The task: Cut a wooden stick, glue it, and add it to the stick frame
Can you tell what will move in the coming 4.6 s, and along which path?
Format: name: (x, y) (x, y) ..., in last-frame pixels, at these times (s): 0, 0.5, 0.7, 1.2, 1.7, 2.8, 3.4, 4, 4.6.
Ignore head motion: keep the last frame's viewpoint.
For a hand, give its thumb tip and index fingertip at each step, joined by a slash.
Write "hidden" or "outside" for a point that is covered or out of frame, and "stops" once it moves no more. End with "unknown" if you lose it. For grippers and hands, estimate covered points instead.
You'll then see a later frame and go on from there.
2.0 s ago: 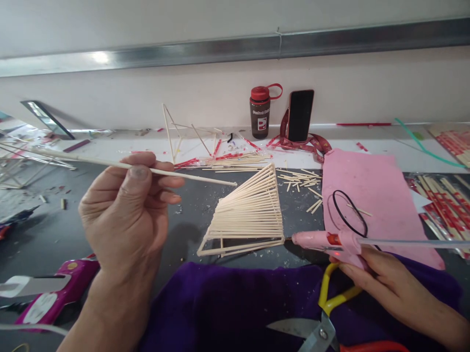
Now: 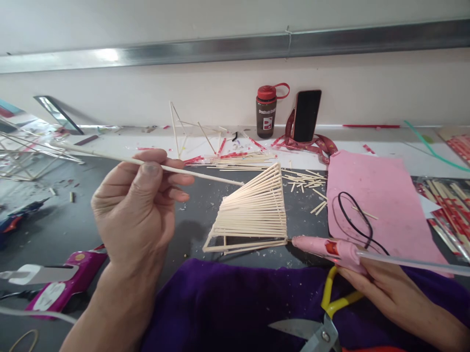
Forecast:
pink hot glue gun: (338, 251) (339, 254) (338, 254) (363, 235) (393, 212) (343, 194) stops
long thin wooden stick: (145, 164) (147, 164) (145, 164) (139, 163) (191, 207) (258, 215) (253, 236) (249, 242) (247, 242)
left hand: (156, 164)/(163, 154) (157, 164)/(163, 156) (159, 163)/(165, 157) (154, 166)/(157, 156) (181, 195)/(194, 187) (211, 266)/(213, 241) (213, 267)/(200, 241) (212, 257)/(209, 240) (212, 256)/(209, 239)
right hand: (344, 274)/(335, 265) (343, 272)/(329, 257) (343, 274)/(329, 261) unknown

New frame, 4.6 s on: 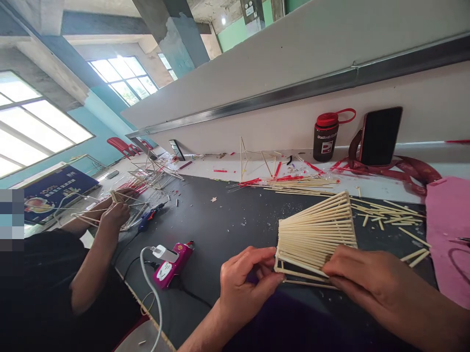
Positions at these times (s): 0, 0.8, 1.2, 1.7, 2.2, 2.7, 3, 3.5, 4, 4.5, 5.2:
left hand: (281, 272)/(280, 255) (279, 270)/(281, 259) (278, 271)/(280, 260) (279, 270)/(281, 260) (280, 264)/(281, 250) stops
right hand: (331, 277)/(327, 287) (330, 275)/(319, 280) (328, 273)/(324, 284) (323, 270)/(324, 280) (331, 269)/(326, 273) (337, 268)/(328, 273) (336, 270)/(327, 276) (336, 270)/(332, 281) (330, 268)/(328, 277) (331, 270)/(329, 277) (377, 295)/(362, 278)

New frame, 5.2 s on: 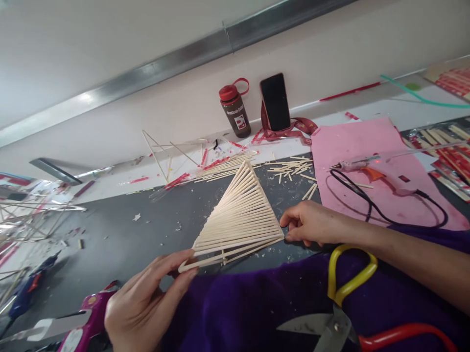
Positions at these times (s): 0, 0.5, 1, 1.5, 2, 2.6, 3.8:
left hand: (194, 266)/(190, 254) (195, 264)/(190, 253) (194, 267)/(191, 253) (196, 266)/(192, 254) (195, 267)/(193, 253) (197, 272)/(197, 260) (194, 266)/(191, 253)
right hand: (290, 240)/(283, 231) (286, 236)/(284, 237) (286, 234)/(285, 239) (285, 234)/(285, 240) (290, 234)/(284, 237) (284, 235)/(286, 246) (284, 234)/(285, 238)

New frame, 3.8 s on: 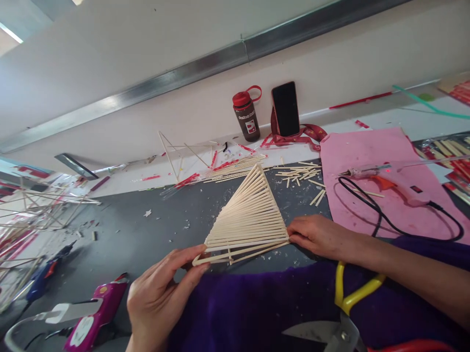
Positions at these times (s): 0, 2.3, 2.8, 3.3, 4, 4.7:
right hand: (291, 237)/(292, 242) (289, 240)/(293, 251) (290, 235)/(294, 245) (290, 235)/(293, 243) (294, 237)/(293, 243) (288, 234)/(290, 240)

